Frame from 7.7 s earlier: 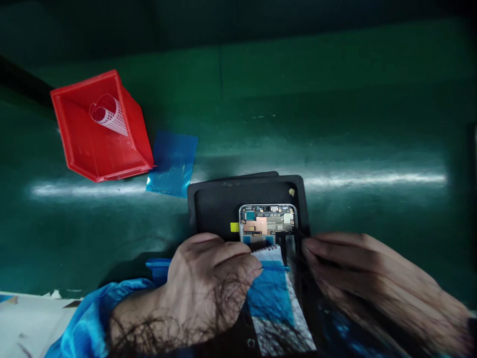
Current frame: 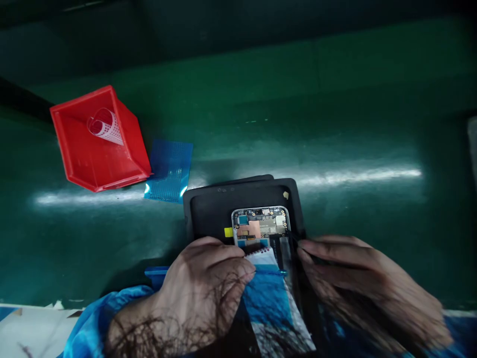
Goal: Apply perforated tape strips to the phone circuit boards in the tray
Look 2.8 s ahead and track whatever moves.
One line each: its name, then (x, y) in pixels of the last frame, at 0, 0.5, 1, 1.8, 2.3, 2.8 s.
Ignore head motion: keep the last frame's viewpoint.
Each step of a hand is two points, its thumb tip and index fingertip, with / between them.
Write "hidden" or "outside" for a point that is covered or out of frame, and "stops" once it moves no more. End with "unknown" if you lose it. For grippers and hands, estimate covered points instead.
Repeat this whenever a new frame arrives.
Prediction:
blue and white perforated tape sheet: (271, 300) (271, 299) (272, 303) (250, 337) (221, 336) (189, 335)
long black pick tool: (361, 303) (360, 302) (366, 308) (374, 315) hidden hidden
black foam tray with open phone: (249, 254) (249, 254) (249, 254) (254, 265) (264, 211) (275, 149)
left hand: (237, 282)/(258, 273) (237, 283)/(259, 275) (244, 281)/(260, 274) (214, 302)/(227, 301) unknown
right hand: (320, 276)/(308, 271) (334, 275)/(311, 273) unknown

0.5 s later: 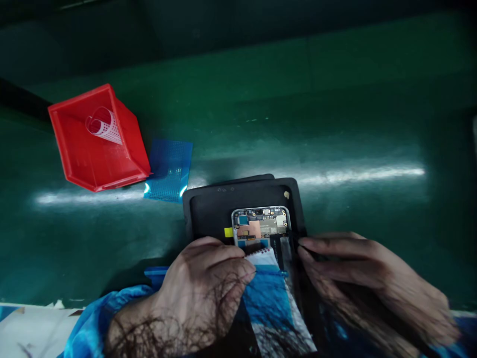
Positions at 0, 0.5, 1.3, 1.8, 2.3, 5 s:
blue and white perforated tape sheet: (271, 300) (272, 304) (250, 339) (220, 338) (188, 337) (259, 286)
long black pick tool: (361, 303) (367, 309) (375, 316) hidden hidden hidden
black foam tray with open phone: (249, 254) (249, 254) (254, 265) (264, 211) (276, 148) (230, 85)
left hand: (237, 284)/(259, 276) (244, 281)/(260, 275) (214, 303)/(227, 302) unknown

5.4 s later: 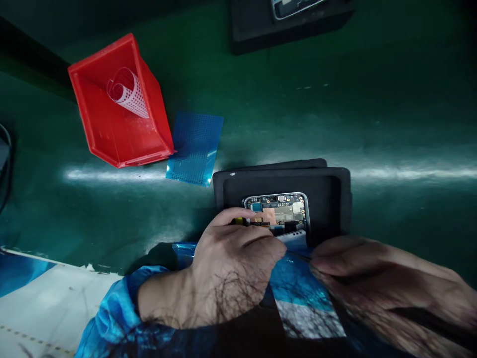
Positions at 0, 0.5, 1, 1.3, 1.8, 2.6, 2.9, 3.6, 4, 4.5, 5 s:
long black pick tool: (410, 314) (440, 261) (429, 259) (425, 266) (433, 261) (428, 267) (424, 265) (426, 274) (424, 276) (420, 282) (422, 284)
right hand: (383, 320)/(359, 308) (345, 243)/(385, 252) (347, 248)/(369, 252) (375, 251)/(367, 255) (341, 239)/(375, 247) (339, 247)/(370, 250) (337, 245)/(359, 249) (344, 252)/(359, 258) (359, 261)/(362, 267) (374, 283)/(360, 283) (359, 278)/(367, 285)

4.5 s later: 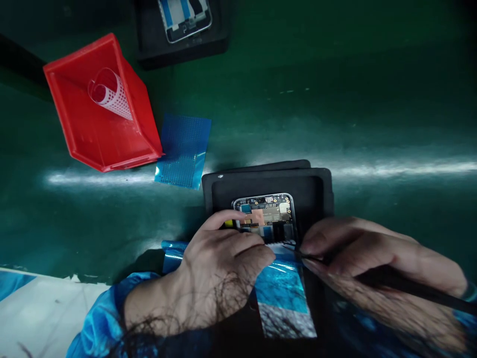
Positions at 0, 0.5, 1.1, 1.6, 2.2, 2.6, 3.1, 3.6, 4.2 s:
blue and white perforated tape sheet: (283, 289) (281, 292) (280, 292) (280, 296) stops
long black pick tool: (391, 279) (394, 280) (395, 286) (412, 237) (401, 244) (390, 247) (392, 254) (384, 252) (388, 252)
right hand: (352, 283)/(340, 283) (340, 278)/(347, 285) (352, 295)/(346, 293) (321, 224)/(354, 232) (306, 221)/(323, 223) (307, 227)/(323, 231) (307, 230)/(324, 237) (307, 229)/(320, 238) (309, 229)/(325, 238)

